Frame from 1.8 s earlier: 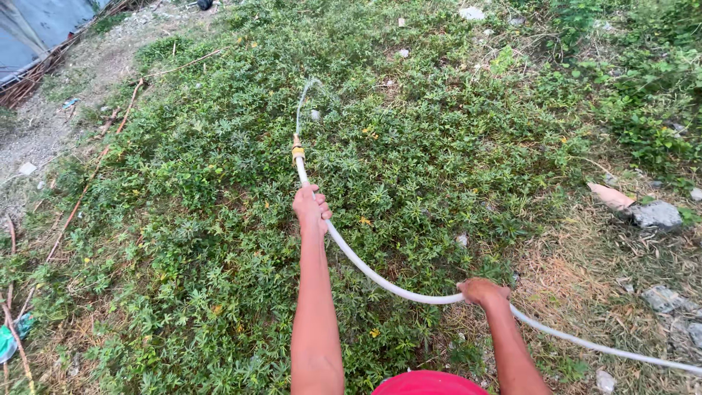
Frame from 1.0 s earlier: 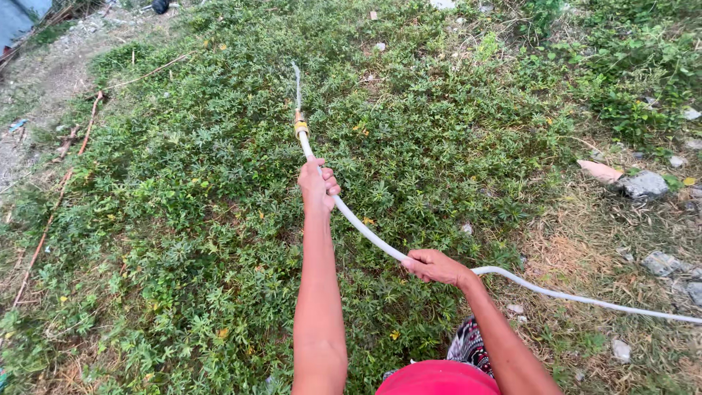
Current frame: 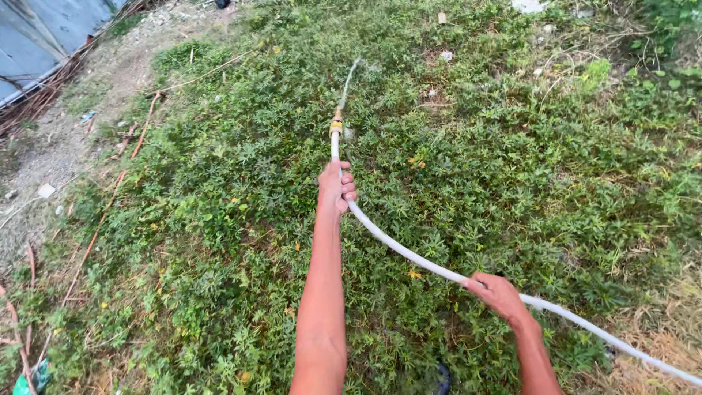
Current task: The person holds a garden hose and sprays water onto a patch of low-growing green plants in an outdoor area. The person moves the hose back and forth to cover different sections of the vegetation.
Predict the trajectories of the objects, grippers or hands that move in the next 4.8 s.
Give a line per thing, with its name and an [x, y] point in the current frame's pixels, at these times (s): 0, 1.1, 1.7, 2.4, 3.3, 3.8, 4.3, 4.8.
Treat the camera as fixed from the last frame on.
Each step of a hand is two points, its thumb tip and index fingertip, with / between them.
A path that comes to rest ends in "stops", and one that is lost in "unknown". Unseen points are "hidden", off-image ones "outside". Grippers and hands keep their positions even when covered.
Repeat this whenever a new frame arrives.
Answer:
white garden hose with yellow nozzle: [408, 253] [443, 209] [457, 190] [419, 194] [323, 192] [351, 189] [363, 194] [363, 191]
left hand: [335, 161]/[346, 167] [372, 144]/[383, 152] [389, 117]/[402, 125] [359, 122]/[369, 129] [243, 147]/[256, 151] [274, 129]/[287, 133] [292, 121]/[304, 127] [294, 115]/[307, 121]
right hand: [466, 282]/[474, 294] [523, 193]/[525, 220] [539, 182]/[541, 213] [481, 187]/[483, 214] [366, 172]/[376, 195] [401, 179]/[408, 204] [415, 191]/[420, 215] [417, 190]/[422, 214]

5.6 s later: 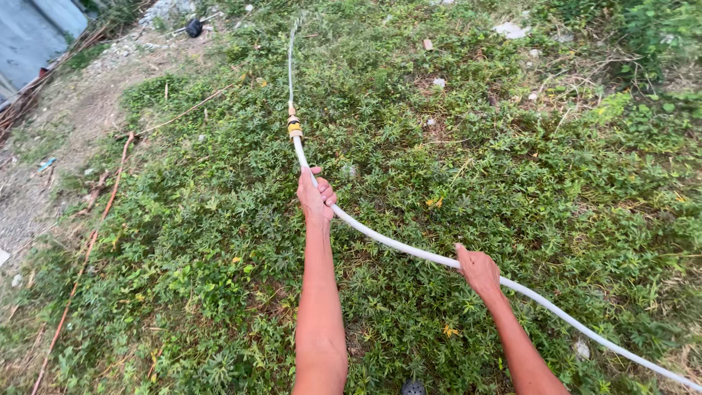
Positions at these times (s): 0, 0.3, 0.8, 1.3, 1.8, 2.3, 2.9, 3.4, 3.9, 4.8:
white garden hose with yellow nozzle: [400, 247] [413, 242] [425, 227] [470, 216] [487, 203] [465, 213] [441, 209] [433, 212] [439, 203] [446, 186]
left hand: [302, 170]/[317, 171] [325, 160]/[339, 164] [356, 140]/[369, 147] [417, 124]/[428, 134] [425, 118]/[437, 126] [398, 140]/[409, 146] [360, 155]/[372, 155] [346, 169]/[359, 168] [359, 146]/[370, 147] [374, 120]/[386, 122]
right hand: [460, 246]/[463, 272] [474, 245]/[477, 271] [484, 229]/[487, 254] [525, 221]/[525, 245] [540, 206]/[540, 231] [520, 210]/[521, 233] [493, 203]/[499, 227] [484, 202]/[491, 225] [487, 199]/[492, 223] [496, 191]/[499, 214]

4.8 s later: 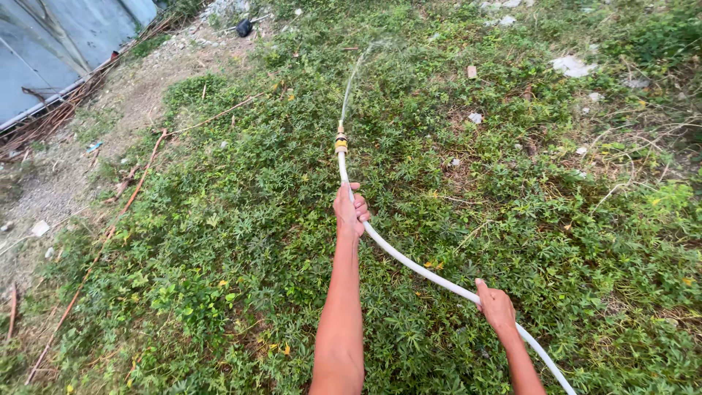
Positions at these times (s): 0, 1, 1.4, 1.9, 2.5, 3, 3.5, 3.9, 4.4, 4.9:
white garden hose with yellow nozzle: [417, 268] [393, 278] [398, 278] [400, 286] [404, 283] [424, 277] [431, 280] [422, 271] [419, 282] [420, 274]
left hand: [342, 183]/[357, 187] [300, 205]/[315, 205] [308, 203]/[322, 204] [320, 217]/[333, 223] [325, 214]/[339, 220] [342, 209]/[356, 215] [349, 217]/[363, 222] [332, 212]/[345, 215] [337, 223]/[349, 230] [327, 205]/[340, 206]
right hand: [478, 280]/[480, 307] [449, 279]/[455, 306] [455, 281]/[460, 308] [460, 285]/[465, 313] [467, 281]/[469, 306] [490, 272]/[493, 299] [499, 276]/[501, 304] [490, 273]/[493, 301] [485, 277]/[488, 303] [485, 278]/[487, 306]

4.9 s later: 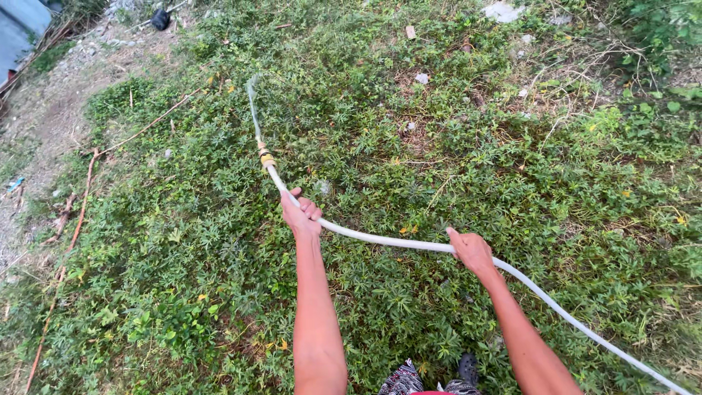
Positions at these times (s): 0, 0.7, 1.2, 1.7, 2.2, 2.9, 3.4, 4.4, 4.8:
white garden hose with yellow nozzle: [389, 241] [382, 251] [375, 248] [370, 245] [377, 237] [371, 234] [360, 245] [380, 274] [391, 288]
left hand: [282, 194]/[296, 193] [285, 216]/[300, 217] [270, 208]/[285, 205] [262, 204]/[277, 199] [268, 187]/[285, 183] [264, 187]/[280, 184] [244, 209]/[262, 204] [278, 237]/[295, 237] [271, 263]/[287, 257]
right hand: [450, 231]/[457, 257] [443, 237]/[450, 260] [435, 235]/[444, 259] [432, 234]/[441, 259] [438, 228]/[445, 252] [435, 224]/[443, 247] [419, 232]/[429, 256] [436, 250]/[450, 272] [445, 261]/[459, 283]

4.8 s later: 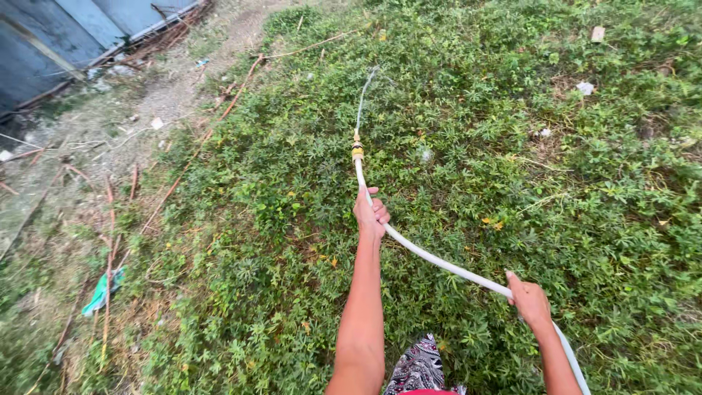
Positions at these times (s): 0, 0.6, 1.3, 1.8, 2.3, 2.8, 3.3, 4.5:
white garden hose with yellow nozzle: [444, 264] [415, 283] [379, 300] [390, 316] [406, 327] [399, 309] [405, 329] [420, 373]
left hand: [360, 189]/[373, 192] [327, 206]/[342, 206] [306, 219]/[319, 227] [330, 228]/[342, 239] [359, 231]/[369, 243] [331, 221]/[343, 227] [360, 228]/[369, 240] [400, 252]/[408, 267]
right hand: [509, 273]/[511, 301] [478, 290]/[482, 318] [443, 302]/[448, 331] [454, 321]/[457, 349] [473, 338]/[476, 370] [466, 327]/[466, 357] [471, 344]/[473, 375] outside

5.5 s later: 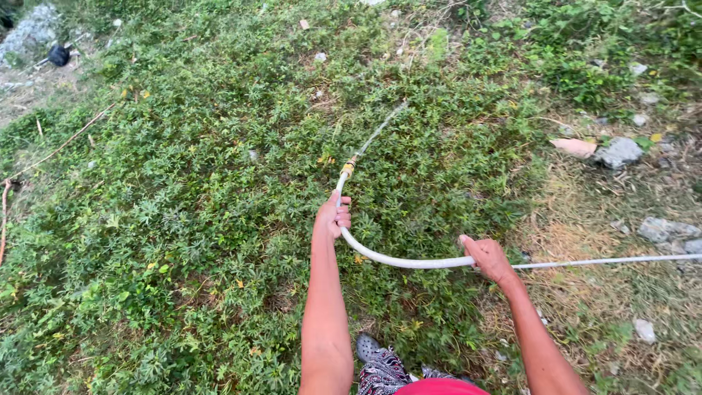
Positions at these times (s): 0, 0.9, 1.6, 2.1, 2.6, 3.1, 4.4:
white garden hose with yellow nozzle: [404, 263] [476, 288] [479, 288] [462, 280] [460, 282] [464, 284] [430, 281]
left hand: [334, 191]/[347, 200] [414, 203]/[425, 216] [414, 197]/[426, 207] [383, 192]/[399, 199] [390, 185]/[404, 195] [398, 181]/[413, 192] [349, 191]/[366, 197]
right hand: [465, 238]/[472, 262] [548, 268]/[547, 291] [556, 281]/[553, 304] [537, 272]/[538, 297] [533, 274]/[534, 299] [539, 280]/[539, 304] [503, 271]/[505, 295]

